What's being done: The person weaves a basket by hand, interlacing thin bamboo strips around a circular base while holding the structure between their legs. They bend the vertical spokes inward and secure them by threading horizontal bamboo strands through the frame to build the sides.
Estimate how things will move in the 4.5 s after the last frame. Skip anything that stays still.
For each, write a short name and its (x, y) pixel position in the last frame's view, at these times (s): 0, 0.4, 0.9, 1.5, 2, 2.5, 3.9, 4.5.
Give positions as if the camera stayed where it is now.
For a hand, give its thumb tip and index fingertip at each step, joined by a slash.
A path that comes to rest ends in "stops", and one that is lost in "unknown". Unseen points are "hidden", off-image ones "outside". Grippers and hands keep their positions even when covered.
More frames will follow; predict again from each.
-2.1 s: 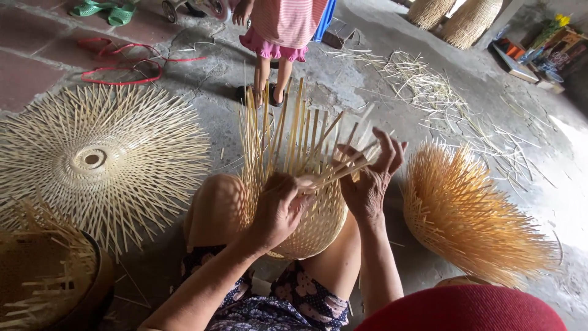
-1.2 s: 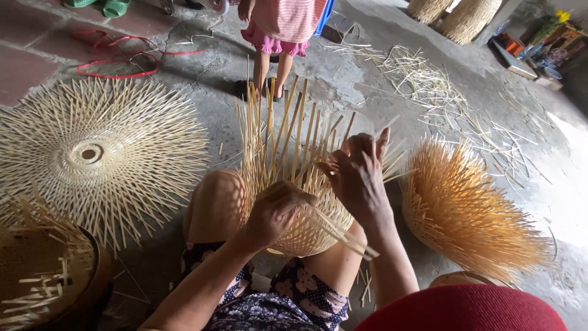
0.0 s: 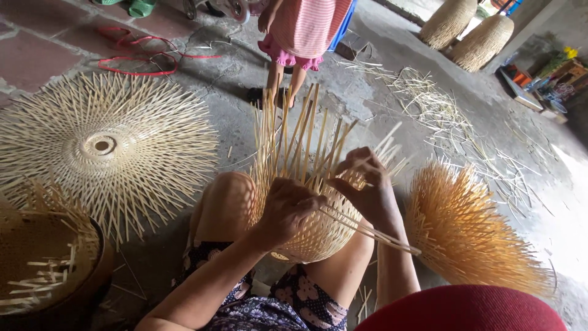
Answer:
left hand: (322, 204)/(324, 205) (319, 205)/(323, 207) (319, 196)/(316, 192) (315, 198)/(313, 189) (321, 202)/(324, 191) (312, 191)/(312, 177) (321, 212)/(321, 201) (318, 204)/(320, 198)
right hand: (328, 182)/(336, 173) (327, 175)/(338, 173) (333, 195)/(336, 185) (346, 167)/(348, 154) (348, 169)/(370, 137) (401, 173)/(400, 179) (347, 177)/(342, 164) (339, 171)/(347, 168)

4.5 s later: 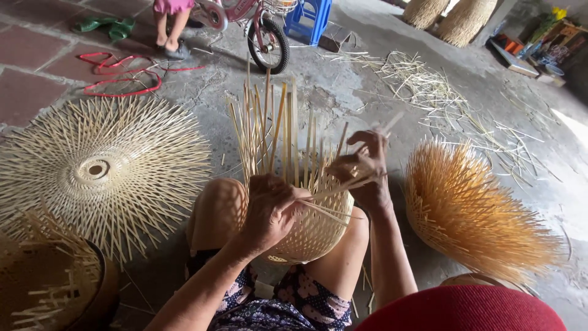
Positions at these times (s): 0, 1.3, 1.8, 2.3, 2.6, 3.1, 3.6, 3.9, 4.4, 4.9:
right hand: (326, 168)/(332, 164) (336, 165)/(343, 151) (329, 166)/(339, 155) (319, 187)/(317, 172) (313, 188)/(328, 174) (311, 183)/(327, 169) (314, 196)/(319, 180) (337, 173)/(343, 164) (327, 175)/(339, 157) (326, 170)/(340, 148)

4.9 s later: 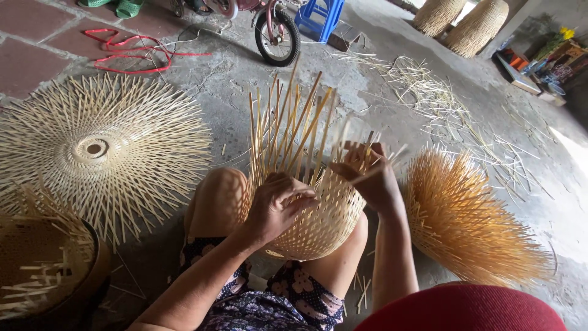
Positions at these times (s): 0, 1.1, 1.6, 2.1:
left hand: (315, 198)/(306, 193) (326, 195)/(317, 192) (329, 189)/(323, 191) (328, 192)/(308, 187)
right hand: (335, 169)/(350, 148) (337, 161)/(357, 149) (316, 152)/(330, 133) (337, 184)/(339, 173)

